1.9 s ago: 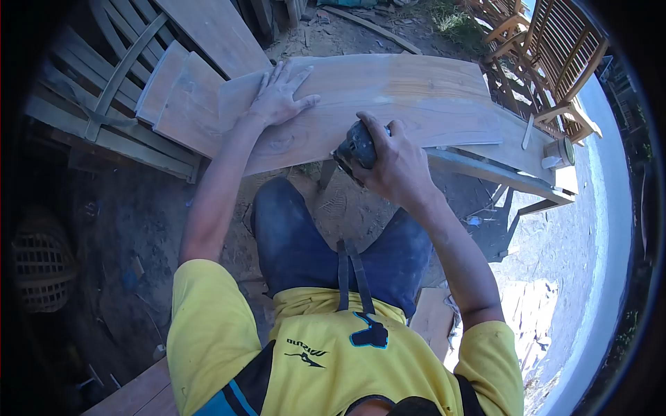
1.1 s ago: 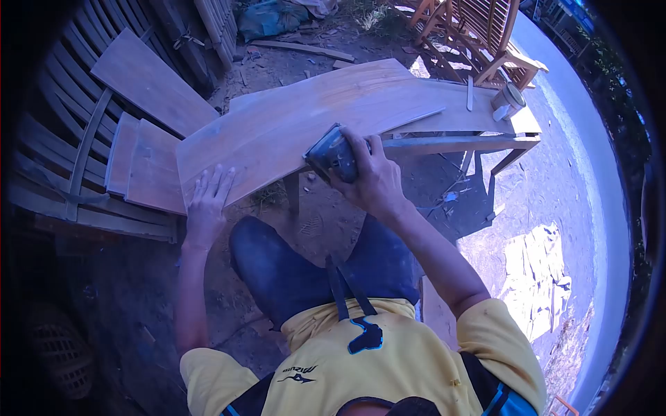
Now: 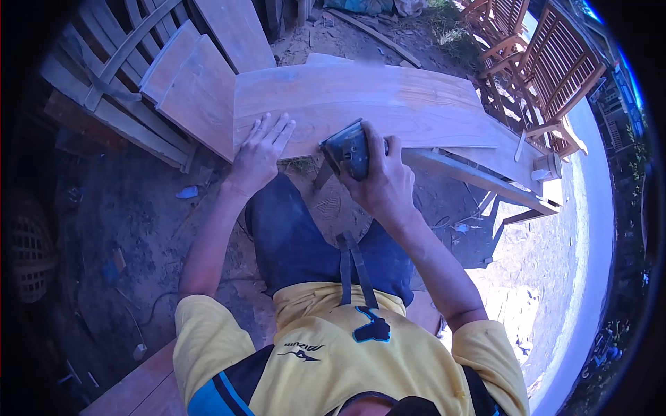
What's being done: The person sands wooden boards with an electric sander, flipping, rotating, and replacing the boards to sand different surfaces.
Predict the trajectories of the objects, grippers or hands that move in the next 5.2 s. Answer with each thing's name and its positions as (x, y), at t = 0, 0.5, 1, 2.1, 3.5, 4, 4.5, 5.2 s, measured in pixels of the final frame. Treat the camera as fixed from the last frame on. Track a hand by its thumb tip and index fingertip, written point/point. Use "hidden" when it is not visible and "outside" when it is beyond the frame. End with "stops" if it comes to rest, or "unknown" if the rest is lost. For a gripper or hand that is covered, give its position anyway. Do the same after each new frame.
electric palm sander: (348, 150) (419, 120) (437, 113) (489, 108) (477, 95) (383, 82) (363, 90) (483, 99)
long wide wooden board: (362, 108) (351, 108) (352, 107) (416, 108) (397, 104) (375, 110) (387, 107) (419, 107)
left hand: (268, 151)/(292, 120) (270, 148)/(294, 120) (268, 150)/(295, 120) (266, 154)/(300, 122) (269, 152)/(302, 124) (269, 154)/(301, 126) (223, 119)/(219, 110) (267, 124)/(248, 104)
right hand: (349, 168)/(369, 125) (420, 113)/(440, 91) (441, 105)/(457, 85) (488, 98)/(505, 89) (475, 86)/(492, 77) (378, 75)/(397, 54) (361, 85)/(377, 64) (483, 91)/(495, 78)

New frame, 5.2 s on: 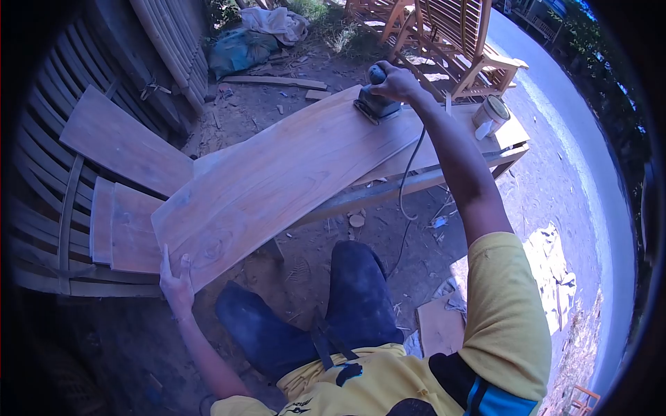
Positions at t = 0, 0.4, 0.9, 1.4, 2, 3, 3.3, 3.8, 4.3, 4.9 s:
electric palm sander: (376, 97) (391, 109) (273, 182) (253, 176) (212, 259) (158, 280) (166, 247) (201, 175) (201, 179) (344, 95)
long wide wooden board: (291, 170) (292, 176) (249, 200) (244, 203) (233, 208) (219, 219) (224, 211) (230, 202) (251, 187) (271, 176)
left hand: (185, 255)/(165, 243) (185, 252)/(165, 240) (181, 250)/(158, 246) (171, 259)/(167, 250) (168, 261)/(173, 250) (157, 302)/(161, 259) (155, 298)/(165, 253) (175, 268)/(170, 246) (180, 267)/(171, 248) (183, 261)/(173, 246)
right hand: (369, 90)/(377, 65) (386, 102)/(391, 75) (266, 176)/(271, 134) (240, 169)/(248, 134) (221, 263)/(193, 228) (153, 281)/(134, 248) (157, 246)/(152, 211) (186, 170)/(195, 136) (196, 179)/(199, 147) (333, 88)/(345, 64)

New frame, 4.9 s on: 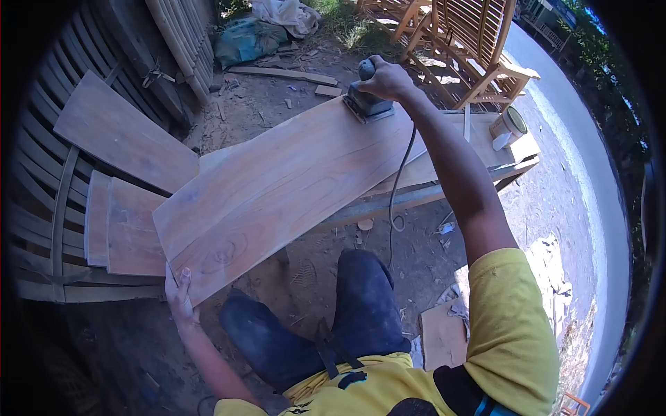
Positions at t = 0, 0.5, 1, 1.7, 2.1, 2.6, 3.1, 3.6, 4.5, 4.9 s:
electric palm sander: (367, 96) (385, 86) (409, 101) (430, 127) (378, 162) (402, 168) (383, 112) (275, 104) (338, 82) (377, 78)
long wide wooden board: (291, 182) (303, 173) (306, 171) (304, 176) (296, 186) (296, 193) (305, 186) (304, 179) (306, 170) (304, 169)
left hand: (187, 269)/(176, 251) (187, 269)/(178, 250) (188, 269)/(178, 250) (188, 268)/(176, 248) (257, 262)/(260, 225) (255, 270)/(272, 244) (257, 172)/(229, 154) (244, 170)/(227, 152) stops
right hand: (356, 87)/(370, 62) (375, 78)/(385, 55) (404, 94)/(411, 69) (425, 118)/(437, 92) (378, 156)/(382, 114) (400, 159)/(409, 118) (378, 102)/(389, 75) (275, 119)/(282, 80) (342, 90)/(346, 58) (376, 76)/(390, 55)

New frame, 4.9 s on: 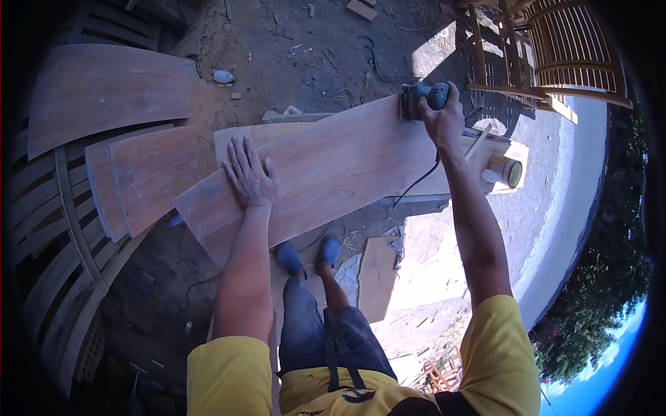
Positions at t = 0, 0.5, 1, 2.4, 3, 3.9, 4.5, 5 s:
electric palm sander: (421, 101) (310, 129) (355, 130) (389, 169) (363, 194) (382, 195) (294, 136) (423, 92)
long wide wooden board: (321, 175) (309, 181) (317, 178) (334, 168) (335, 168) (336, 170) (320, 171) (327, 170)
right hand: (422, 100)/(450, 82) (307, 141)/(324, 99) (353, 141)/(373, 103) (385, 184)/(406, 150) (361, 216)/(375, 178) (379, 210)/(399, 179) (287, 161)/(297, 113) (424, 91)/(450, 71)

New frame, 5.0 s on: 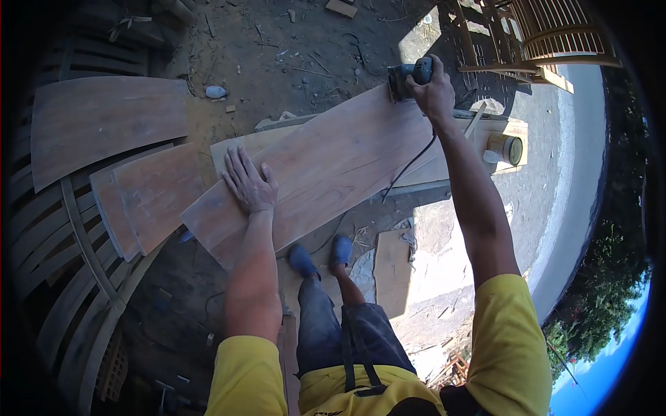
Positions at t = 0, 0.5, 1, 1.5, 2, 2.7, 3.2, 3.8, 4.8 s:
electric palm sander: (408, 79) (417, 105) (425, 130) (391, 165) (399, 164) (427, 282) (427, 292) (451, 285) (481, 298)
long wide wooden board: (323, 169) (330, 167) (335, 161) (337, 163) (340, 165) (337, 169) (337, 169) (342, 164) (337, 185)
flat wooden stick: (475, 121) (475, 121) (475, 121) (475, 121) (475, 121) (475, 121) (478, 127) (472, 161) (472, 161)
right hand: (408, 79)/(431, 55) (419, 104)/(444, 84) (423, 137)/(449, 114) (377, 186)/(402, 150) (383, 183)/(410, 151) (426, 285)/(449, 268) (421, 300)/(442, 290) (448, 292)/(465, 282) (467, 309)/(518, 285)

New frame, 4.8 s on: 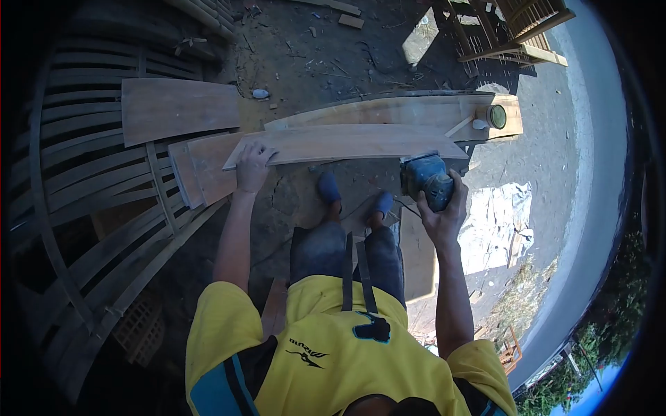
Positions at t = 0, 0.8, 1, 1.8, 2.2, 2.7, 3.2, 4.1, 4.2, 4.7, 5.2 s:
electric palm sander: (428, 180) (339, 132) (426, 128) (436, 129) (447, 131) (312, 133) (371, 117) (241, 130) (277, 127) (474, 153) (484, 235)
long wide wooden board: (349, 142) (351, 140) (348, 140) (356, 141) (352, 138) (351, 139) (341, 140) (340, 138) (341, 137) (343, 143) (371, 127)
left hand: (270, 160)/(273, 153) (275, 143)/(277, 133) (277, 140)/(277, 131) (278, 138)/(275, 132) (280, 139)/(278, 132) (279, 138)/(278, 132) (243, 137)/(244, 130) (247, 140)/(246, 133) (248, 138)/(246, 133) (241, 143)/(239, 135) (403, 116)/(403, 113)
right hand: (423, 192)/(452, 168) (331, 151)/(346, 113) (421, 133)/(448, 112) (430, 137)/(457, 117) (447, 131)/(473, 115) (305, 157)/(314, 116) (372, 125)/(392, 91) (243, 148)/(239, 109) (279, 141)/(283, 101) (472, 154)/(501, 141) (485, 238)/(504, 236)

